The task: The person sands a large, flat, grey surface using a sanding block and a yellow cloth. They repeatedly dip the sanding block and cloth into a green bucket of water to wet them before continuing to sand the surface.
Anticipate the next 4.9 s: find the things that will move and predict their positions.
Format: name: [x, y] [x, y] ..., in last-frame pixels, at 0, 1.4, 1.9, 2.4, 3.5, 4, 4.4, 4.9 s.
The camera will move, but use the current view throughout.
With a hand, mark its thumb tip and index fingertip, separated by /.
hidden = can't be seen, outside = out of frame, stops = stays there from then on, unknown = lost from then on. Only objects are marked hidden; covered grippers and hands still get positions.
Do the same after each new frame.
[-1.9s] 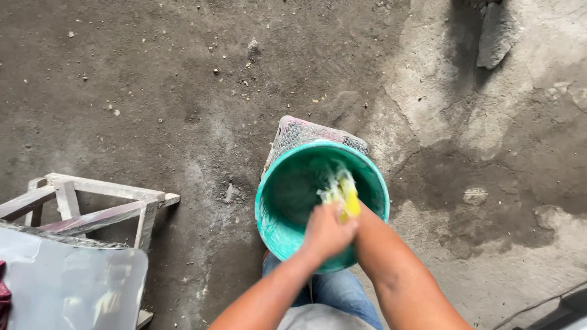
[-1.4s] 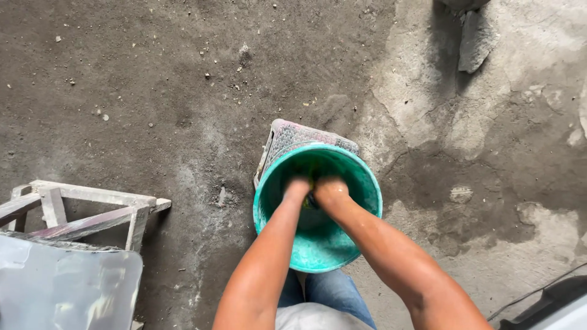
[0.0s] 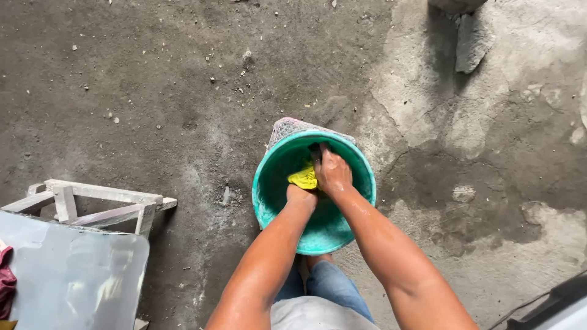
yellow and dark grey cloth: [303, 179] [339, 207] [317, 227] [325, 220] [320, 231] [311, 234] [284, 224] [219, 253]
black sanding block: [316, 153] [370, 194] [345, 229] [359, 210] [344, 227] [355, 228] [354, 215] [251, 243]
left hand: [312, 181]/[308, 172] [336, 211]/[329, 193] [306, 216]/[300, 200] [311, 214]/[315, 204] [318, 231]/[325, 220] [318, 236]/[313, 216] [294, 225]/[290, 211] [232, 254]/[216, 243]
right hand: [315, 155]/[321, 145] [364, 192]/[364, 189] [347, 221]/[336, 213] [352, 211]/[351, 204] [341, 225]/[335, 215] [354, 225]/[353, 215] [349, 213]/[347, 204] [243, 245]/[243, 237]

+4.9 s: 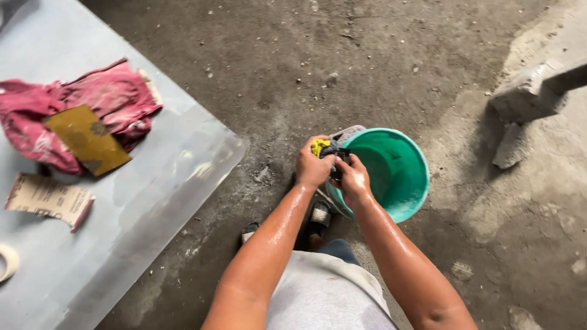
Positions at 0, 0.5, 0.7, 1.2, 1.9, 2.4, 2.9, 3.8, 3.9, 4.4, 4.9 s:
yellow and dark grey cloth: [325, 150] [231, 139] [202, 156] [226, 120] [162, 119] [120, 99] [176, 101] [143, 166] [128, 175] [80, 180] [147, 135]
black sanding block: [342, 161] [266, 159] [258, 163] [243, 163] [167, 128] [123, 109] [209, 132] [151, 153] [136, 161] [103, 163] [219, 170]
pink rag: [81, 112] [81, 112] [81, 112] [81, 112] [117, 107] [84, 113] [53, 104] stops
mustard-yellow sandpaper sheet: [88, 139] [88, 139] [88, 139] [88, 139] [81, 129] [57, 129] [27, 132] stops
beige printed sandpaper piece: [50, 200] [50, 200] [50, 200] [50, 200] [50, 200] [50, 200] [50, 200] [73, 178] [69, 168] [28, 175] [28, 175]
left hand: [334, 155]/[328, 142] [239, 148]/[228, 135] [201, 157]/[200, 153] [230, 129]/[228, 118] [140, 110]/[134, 95] [95, 102]/[88, 96] [184, 113]/[170, 89] [122, 191]/[117, 181] [111, 187]/[110, 184] [89, 193]/[62, 183] [165, 144]/[150, 136]
right hand: [337, 159]/[337, 156] [273, 154]/[267, 156] [262, 160]/[260, 158] [243, 162]/[244, 160] [167, 129]/[172, 123] [123, 110]/[125, 103] [208, 129]/[214, 126] [146, 157]/[153, 147] [130, 166]/[135, 156] [100, 166]/[103, 158] [214, 171]/[222, 165]

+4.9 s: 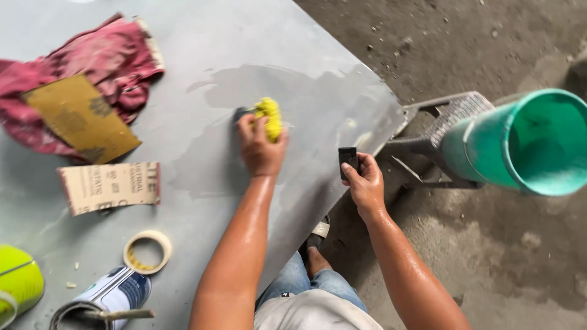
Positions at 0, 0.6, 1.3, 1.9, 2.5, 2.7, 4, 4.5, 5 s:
yellow and dark grey cloth: [261, 118] [301, 142] [313, 152] [307, 76] [306, 89] stops
black sanding block: [348, 162] [371, 165] [376, 172] [365, 163] [351, 147] [325, 168] [382, 103] [362, 125] [328, 149]
left hand: [283, 130]/[266, 120] [314, 151]/[304, 126] [320, 172]/[319, 150] [316, 97]/[310, 72] [315, 111]/[308, 88] stops
right hand: [344, 164]/[348, 156] [383, 168]/[376, 159] [382, 174]/[383, 167] [370, 164]/[373, 162] [346, 158]/[353, 148] [332, 180]/[332, 167] [378, 111]/[376, 105] [364, 139]/[358, 131] [336, 162]/[327, 152]

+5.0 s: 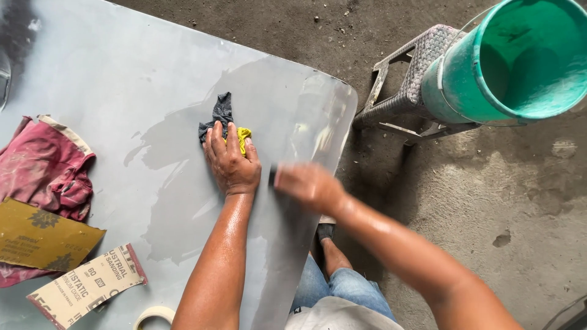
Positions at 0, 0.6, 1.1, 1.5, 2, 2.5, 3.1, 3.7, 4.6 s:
yellow and dark grey cloth: [226, 126] [225, 129] [226, 127] [235, 125] [238, 119] [237, 119] [235, 164] [228, 169] [230, 163]
black sanding block: [276, 177] [286, 146] [275, 213] [293, 177] [331, 116] [322, 121] [312, 127] [292, 153] [258, 257]
left hand: [248, 141]/[230, 124] [247, 143]/[230, 125] [248, 142]/[230, 122] [262, 138]/[244, 118] [265, 132]/[248, 114] [263, 131]/[247, 113] [251, 187]/[241, 165] [246, 188]/[234, 168] [246, 182]/[234, 163]
right hand: [291, 185]/[277, 180] [296, 159]/[288, 154] [295, 218]/[278, 213] [303, 191]/[293, 178] [327, 125]/[331, 114] [320, 136]/[321, 124] [313, 139]/[308, 130] [297, 167]/[291, 157] [275, 270]/[259, 262]

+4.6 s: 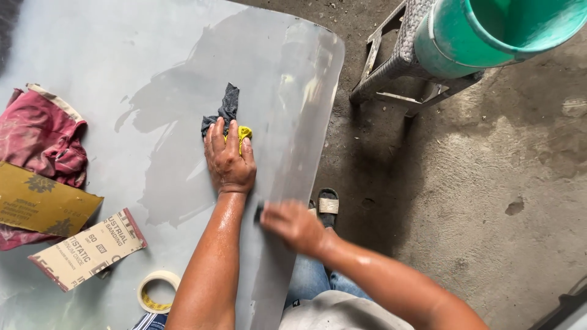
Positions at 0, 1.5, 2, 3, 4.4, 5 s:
yellow and dark grey cloth: [229, 121] [267, 145] [282, 106] [237, 115] stops
black sanding block: [262, 215] [318, 77] [288, 187] [281, 116] [263, 248] [273, 192]
left hand: [247, 141]/[233, 121] [281, 161]/[272, 151] [295, 123]/[285, 121] [249, 128]/[235, 108] stops
right hand: [280, 227]/[264, 219] [318, 88]/[317, 73] [291, 201]/[288, 188] [289, 130]/[280, 121] [284, 249]/[267, 248] [290, 200]/[275, 195]

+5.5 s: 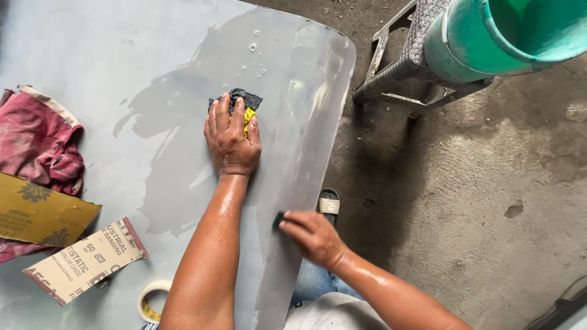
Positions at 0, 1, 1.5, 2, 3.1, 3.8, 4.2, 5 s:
yellow and dark grey cloth: [238, 106] [240, 105] [239, 105] [240, 106] [240, 108] [255, 109] [314, 87] [308, 106]
black sanding block: [281, 222] [333, 146] [347, 103] [338, 113] [281, 192] [313, 146] [339, 148] [327, 174]
left hand: [253, 121]/[239, 99] [252, 118]/[239, 98] [251, 118]/[239, 98] [252, 119]/[239, 99] [252, 122]/[238, 102] [267, 123]/[256, 100] [318, 103]/[325, 88] [316, 126]/[318, 121]
right hand: [293, 233]/[280, 224] [328, 154]/[332, 143] [338, 114]/[345, 104] [336, 119]/[339, 110] [297, 205]/[283, 197] [316, 162]/[314, 148] [346, 145]/[345, 139] [335, 171]/[334, 165]

